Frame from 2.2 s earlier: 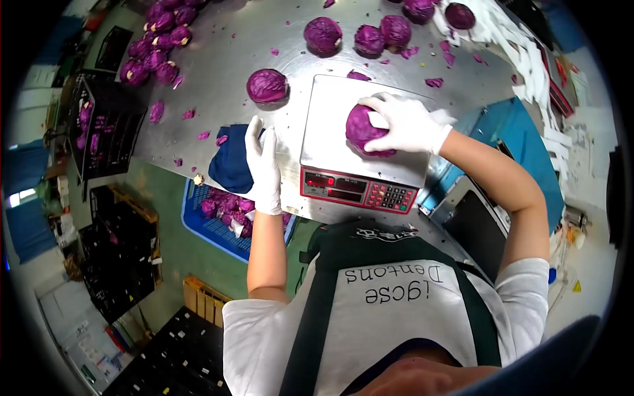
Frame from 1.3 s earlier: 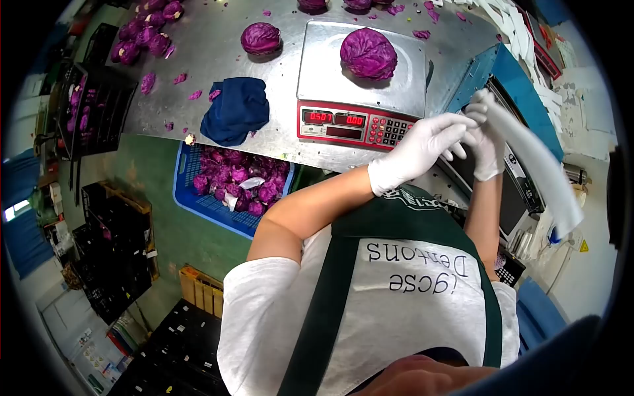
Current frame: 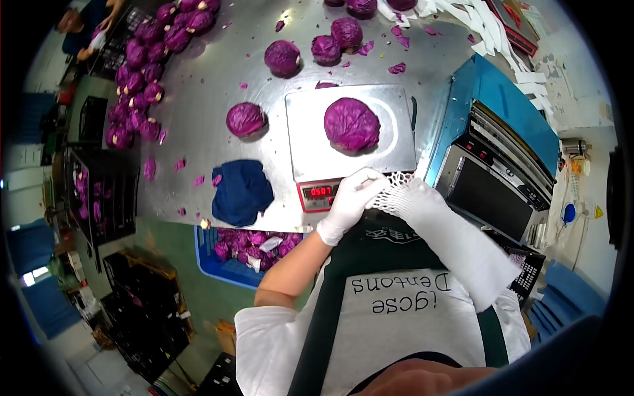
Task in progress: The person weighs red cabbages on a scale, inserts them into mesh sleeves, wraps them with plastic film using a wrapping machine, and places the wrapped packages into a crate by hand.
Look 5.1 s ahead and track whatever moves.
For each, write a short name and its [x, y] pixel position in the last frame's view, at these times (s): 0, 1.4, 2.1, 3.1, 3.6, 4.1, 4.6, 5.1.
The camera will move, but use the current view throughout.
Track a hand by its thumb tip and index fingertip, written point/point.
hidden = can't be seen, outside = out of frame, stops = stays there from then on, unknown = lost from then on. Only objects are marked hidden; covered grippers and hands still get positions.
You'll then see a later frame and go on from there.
large red cabbage: [352, 125] [352, 125] [352, 125] [352, 125] [352, 125] [375, 118] [389, 152] [420, 205]
small red cabbage: [347, 33] [307, 137] [339, 144] [341, 170] [341, 170] [333, 158] [339, 178] [366, 218]
white foam mesh sleeve: [451, 238] [363, 166] [477, 122] [422, 220] [396, 187] [354, 135] [367, 170] [394, 210]
left hand: [381, 182]/[385, 181] [315, 158]/[297, 111] [363, 155]/[330, 116] [378, 181]/[395, 169] [363, 192]/[362, 182] [313, 160]/[303, 153] [307, 181]/[320, 171] [375, 209]/[381, 190]
right hand: [403, 179]/[394, 182] [392, 123]/[383, 120] [423, 150]/[425, 130] [432, 200]/[414, 199] [426, 174]/[429, 167] [375, 92]/[380, 91] [409, 126]/[391, 132] [411, 199]/[400, 182]

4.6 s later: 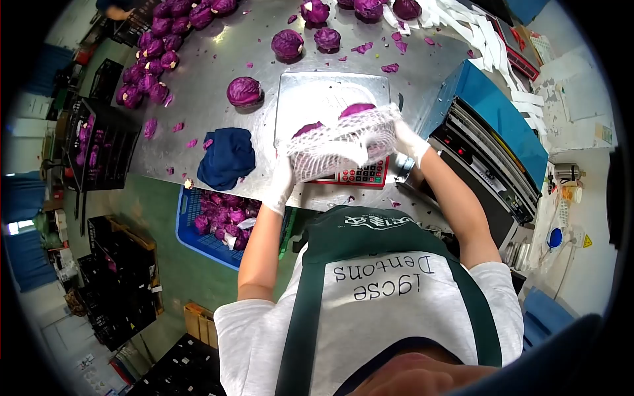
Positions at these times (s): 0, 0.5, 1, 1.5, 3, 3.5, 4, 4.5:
large red cabbage: [365, 131] [386, 178] [359, 112] [357, 114] [366, 113] [387, 125] [521, 119] [509, 135]
small red cabbage: [314, 148] [332, 183] [315, 115] [318, 101] [321, 95] [348, 104] [534, 92] [526, 117]
white foam mesh sleeve: [342, 145] [361, 182] [337, 116] [338, 113] [344, 108] [370, 118] [521, 104] [511, 126]
left hand: [284, 146]/[299, 142] [341, 174]/[350, 160] [294, 133]/[318, 128] [325, 109]/[304, 88] [320, 88]/[308, 77] [325, 80]/[333, 75] [536, 67]/[535, 74] [531, 96]/[530, 105]
right hand: [386, 109]/[370, 115] [379, 173]/[371, 157] [388, 132]/[366, 134] [366, 106]/[369, 94] [376, 109]/[382, 97] [387, 120]/[388, 101] [547, 124]/[527, 114] [544, 142]/[537, 138]

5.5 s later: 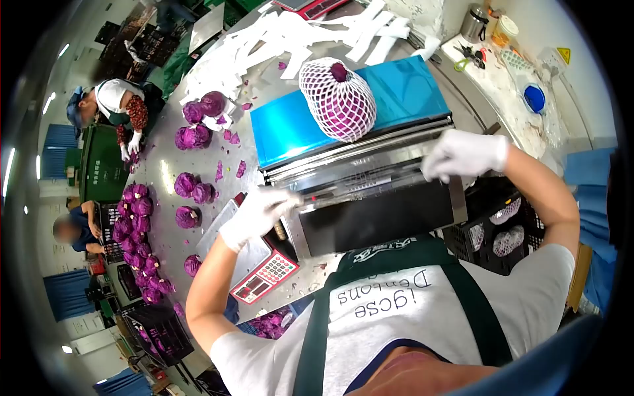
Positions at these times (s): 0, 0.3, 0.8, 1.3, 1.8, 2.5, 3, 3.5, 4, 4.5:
large red cabbage: [345, 109] [345, 109] [335, 101] [368, 243] [359, 252] [370, 257] [352, 273] [346, 335] [447, 287] [515, 283]
small red cabbage: [326, 81] [326, 81] [306, 96] [367, 287] [356, 290] [368, 295] [366, 318] [383, 340] [447, 323] [503, 291]
white foam mesh sleeve: [338, 99] [338, 99] [332, 101] [368, 256] [358, 261] [370, 269] [359, 285] [357, 333] [445, 298] [509, 286]
clear plastic film sheet: [362, 181] [323, 83] [330, 107] [363, 242] [360, 262] [372, 262] [380, 289] [357, 334] [447, 300] [511, 286]
left hand: [290, 199]/[295, 199] [247, 81]/[254, 69] [318, 132]/[306, 102] [336, 252]/[353, 270] [303, 264]/[323, 266] [334, 267]/[343, 268] [386, 247]/[395, 242] [345, 316]/[358, 303] [456, 286]/[455, 272] [510, 255]/[513, 226]
right hand: [435, 171]/[432, 172] [375, 34]/[353, 21] [343, 106]/[329, 77] [386, 257]/[380, 262] [414, 258]/[405, 255] [419, 257]/[417, 262] [430, 327]/[423, 327] [340, 314]/[342, 309] [465, 286]/[453, 280] [520, 293]/[515, 283]

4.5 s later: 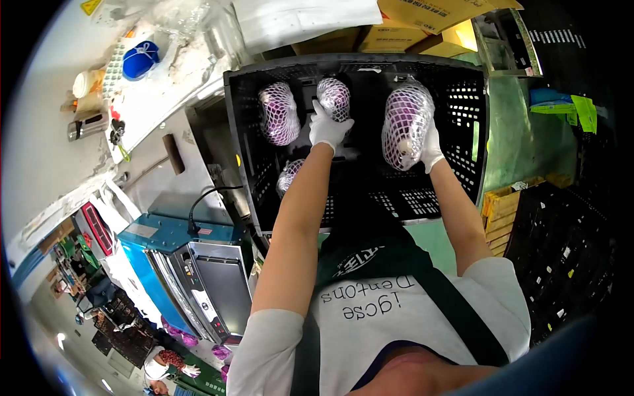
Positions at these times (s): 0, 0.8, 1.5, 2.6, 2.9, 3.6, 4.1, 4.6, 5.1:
large red cabbage: [409, 111] [327, 146] hidden hidden hidden hidden hidden hidden hidden
small red cabbage: [402, 148] [338, 165] hidden hidden hidden hidden hidden hidden hidden
white foam mesh sleeve: [407, 125] [331, 152] hidden hidden hidden hidden hidden hidden hidden
clear plastic film sheet: [407, 125] [331, 152] hidden hidden hidden hidden hidden hidden hidden
wrapped cabbage package: [334, 101] [297, 144] hidden hidden hidden hidden hidden hidden hidden
small red cabbage: [226, 346] [226, 346] [226, 346] [216, 335] stops
large red cabbage: [220, 351] [220, 351] [220, 351] [220, 351] [220, 351] [235, 343] [231, 345] [251, 359] [249, 360]
medium red cabbage: [190, 337] [190, 337] [190, 337] [189, 338] [196, 339] [252, 373] [263, 367] stops
left hand: [352, 121]/[312, 102] [258, 324]/[245, 306] [234, 373]/[232, 373] [190, 340]/[189, 346] [195, 342]/[195, 343] [254, 380]/[245, 378] [266, 374]/[259, 372] stops
right hand: [428, 113]/[410, 112] [308, 122]/[313, 102] [210, 364]/[204, 361] [220, 340]/[210, 337] [220, 339]/[210, 336] [236, 359]/[222, 356] [229, 363]/[227, 351] [256, 372]/[238, 366] [204, 365]/[198, 361]

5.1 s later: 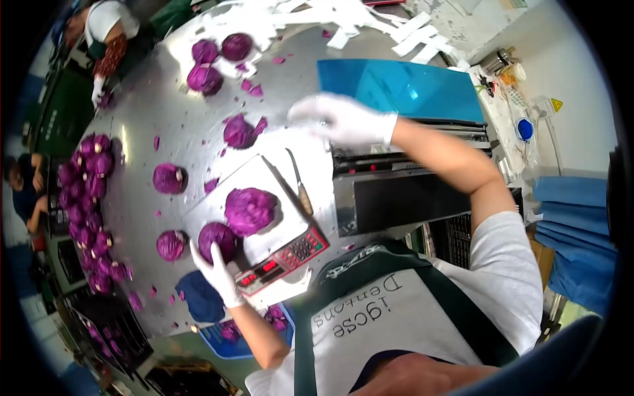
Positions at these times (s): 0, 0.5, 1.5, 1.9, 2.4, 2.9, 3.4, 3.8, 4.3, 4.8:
large red cabbage: [250, 211] [250, 211] [250, 211] [250, 211] [250, 211] [247, 209] [331, 274] [299, 263] [248, 234] [253, 241]
medium red cabbage: [218, 242] [218, 242] [218, 242] [218, 242] [218, 242] [215, 242] [292, 314] [257, 295] [225, 269] [237, 256]
white foam mesh sleeve: hidden hidden [396, 262] [341, 274] [310, 268] [228, 214] [311, 293] [278, 276] [240, 245] [251, 250]
left hand: [213, 246]/[192, 241] [221, 279]/[196, 286] [328, 274]/[326, 261] [272, 297]/[280, 290] [267, 303]/[283, 286] [193, 248]/[189, 249] [261, 310]/[279, 294] [273, 302]/[265, 291] [215, 299]/[227, 290] [232, 269]/[219, 260]
right hand: [310, 131]/[297, 110] [399, 49]/[396, 43] [325, 250]/[316, 245] [325, 281]/[309, 278] [328, 256]/[311, 253] [252, 172]/[256, 164] [316, 235]/[309, 244] [295, 252]/[282, 258] [281, 231]/[284, 237] [271, 208]/[265, 204]

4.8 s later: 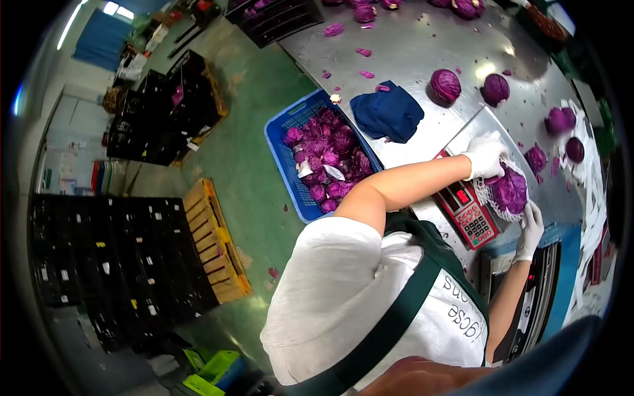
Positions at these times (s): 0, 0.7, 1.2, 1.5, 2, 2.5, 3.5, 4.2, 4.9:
large red cabbage: [508, 190] [518, 187] [511, 201] [563, 261] [562, 306] [562, 307] [563, 312] [507, 332] [508, 341]
medium red cabbage: [491, 172] [496, 168] [498, 172] [577, 237] [574, 303] [575, 304] [578, 308] [496, 345] [497, 351]
white foam mesh sleeve: [500, 188] [507, 178] [503, 188] [567, 251] [567, 305] [567, 305] [568, 309] [504, 334] [504, 343]
clear plastic film sheet: hidden hidden hidden hidden [548, 319] [543, 317] [563, 314] [513, 333] [504, 348]
left hand: [502, 175]/[505, 161] [500, 158]/[503, 146] [502, 159]/[501, 150] [585, 215]/[584, 203] [586, 293]/[581, 295] [554, 274]/[551, 287] [569, 312]/[572, 307] [532, 297]/[512, 325] [536, 294]/[530, 299]
right hand: [528, 207]/[528, 200] [544, 210]/[537, 203] [513, 215]/[522, 206] [554, 281]/[560, 282] [551, 330]/[547, 325] [533, 345]/[535, 340] [570, 321]/[577, 312] [493, 352]/[483, 346] [482, 387]/[483, 380]

